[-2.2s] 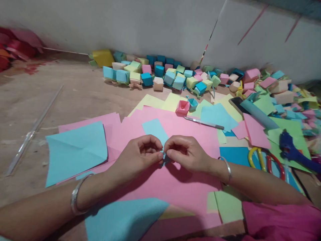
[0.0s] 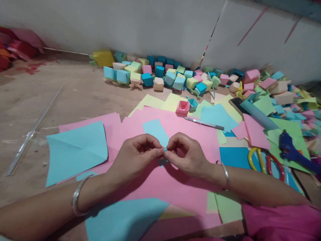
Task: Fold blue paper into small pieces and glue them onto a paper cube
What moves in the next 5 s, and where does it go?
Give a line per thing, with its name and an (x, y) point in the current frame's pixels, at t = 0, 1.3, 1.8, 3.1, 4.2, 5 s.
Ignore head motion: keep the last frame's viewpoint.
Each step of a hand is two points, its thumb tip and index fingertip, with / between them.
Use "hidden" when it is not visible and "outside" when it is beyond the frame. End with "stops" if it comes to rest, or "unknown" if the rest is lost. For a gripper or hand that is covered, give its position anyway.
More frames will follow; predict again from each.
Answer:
small pleated blue paper piece: (165, 151) (166, 184) (193, 128) stops
light blue rectangular paper strip: (158, 134) (158, 134) (158, 134) (163, 146) (166, 147) (166, 150)
left hand: (167, 151)/(161, 151) (171, 188)/(162, 195) (163, 166)/(155, 173) (157, 143)/(157, 132) (159, 153)/(162, 138) (159, 157)/(164, 147)
right hand: (167, 153)/(170, 152) (170, 196)/(174, 189) (170, 148)/(170, 152) (168, 144)/(174, 145) (174, 152)/(176, 144) (174, 153)/(175, 146)

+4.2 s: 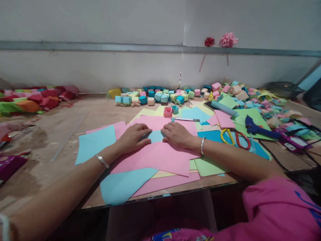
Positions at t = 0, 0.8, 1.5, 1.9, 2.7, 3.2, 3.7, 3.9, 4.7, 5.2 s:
left hand: (151, 140)/(153, 131) (150, 141)/(154, 136) (150, 139)/(154, 134) (149, 139)/(154, 135) (150, 139)/(155, 133) (150, 139)/(157, 132) (150, 138)/(155, 129) (150, 139)/(153, 128) (146, 133)/(152, 126) (147, 135)/(150, 137)
right hand: (163, 141)/(164, 135) (163, 141)/(163, 136) (162, 140)/(165, 137) (163, 137)/(162, 136) (162, 140)/(163, 133) (162, 138)/(165, 134) (165, 134)/(167, 131) (164, 136)/(166, 132) (165, 131)/(164, 123) (168, 132)/(166, 134)

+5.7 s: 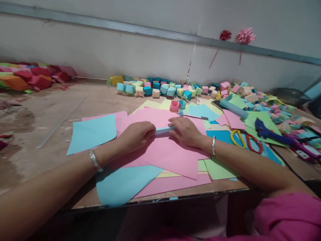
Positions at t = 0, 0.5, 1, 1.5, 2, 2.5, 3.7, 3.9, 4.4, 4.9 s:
light blue rectangular paper strip: (162, 131) (160, 134) (162, 134) (161, 128) (162, 122) (163, 122) (163, 124) (163, 126) (163, 127) (163, 128)
left hand: (152, 133)/(153, 136) (156, 138)/(150, 142) (154, 140)/(150, 144) (158, 136)/(152, 137) (153, 128)/(152, 131) (155, 127)/(153, 129) (155, 126)/(151, 126) (155, 125)/(153, 122) (152, 124)/(151, 127) (152, 126)/(155, 127)
right hand: (171, 131)/(170, 130) (170, 136)/(169, 136) (175, 133)/(170, 134) (175, 132)/(169, 132) (176, 121)/(174, 122) (174, 126)/(171, 123) (173, 125)/(174, 127) stops

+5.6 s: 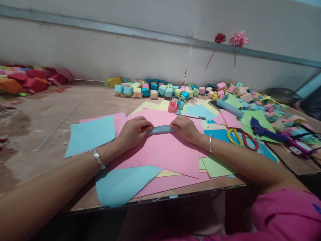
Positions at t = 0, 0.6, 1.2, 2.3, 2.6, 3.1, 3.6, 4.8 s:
left hand: (151, 128)/(153, 130) (150, 129)/(152, 131) (149, 133)/(150, 136) (149, 136)/(153, 138) (149, 135)/(153, 138) (150, 136)/(153, 138) (153, 138)/(158, 137) (157, 139)/(162, 140)
right hand: (172, 125)/(171, 129) (173, 127)/(174, 131) (172, 130)/(172, 133) (171, 132)/(171, 133) (172, 132)/(171, 134) (173, 130)/(171, 133) (167, 138)/(161, 138) (170, 142)/(172, 145)

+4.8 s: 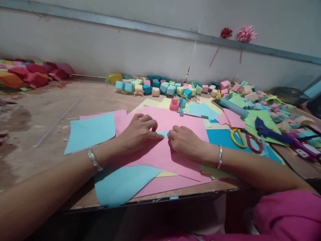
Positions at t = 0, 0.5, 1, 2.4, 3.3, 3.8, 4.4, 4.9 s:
light blue rectangular paper strip: (162, 135) (161, 135) (160, 135) (159, 132) (159, 126) (160, 125) (162, 125) (159, 123)
left hand: (158, 137)/(163, 139) (138, 131)/(149, 143) (149, 134)/(154, 126) (149, 133)/(150, 130) (151, 124)/(155, 122) (154, 125)/(155, 123) (153, 119)/(152, 113) (155, 124)/(152, 115)
right hand: (171, 141)/(173, 144) (171, 140)/(173, 143) (172, 138)/(173, 142) (173, 132)/(173, 136) (178, 127)/(173, 132) (176, 128)/(173, 128) (171, 130)/(169, 125) (174, 124)/(168, 123)

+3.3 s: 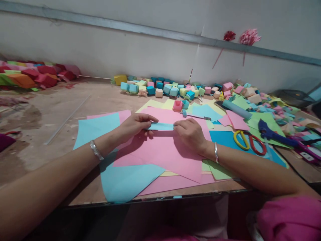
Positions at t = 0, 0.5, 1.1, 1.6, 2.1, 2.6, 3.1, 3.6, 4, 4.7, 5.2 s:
light blue rectangular paper strip: (162, 127) (164, 125) (166, 126) (163, 123) (159, 129) (154, 138) (160, 134) (163, 130) stops
left hand: (155, 124)/(158, 123) (158, 125)/(159, 123) (157, 119)/(156, 113) (159, 124)/(156, 115) (162, 124)/(161, 122) (164, 138)/(157, 140) (152, 125)/(161, 119) (153, 135)/(153, 138) (154, 131)/(151, 136) (155, 133)/(147, 136) (155, 132)/(146, 135)
right hand: (181, 128)/(176, 132) (179, 128)/(176, 129) (174, 130)/(173, 126) (177, 125)/(171, 124) (173, 138)/(160, 130) (172, 138)/(168, 142) (172, 137)/(173, 142) (174, 133)/(174, 137) (175, 131)/(179, 135) stops

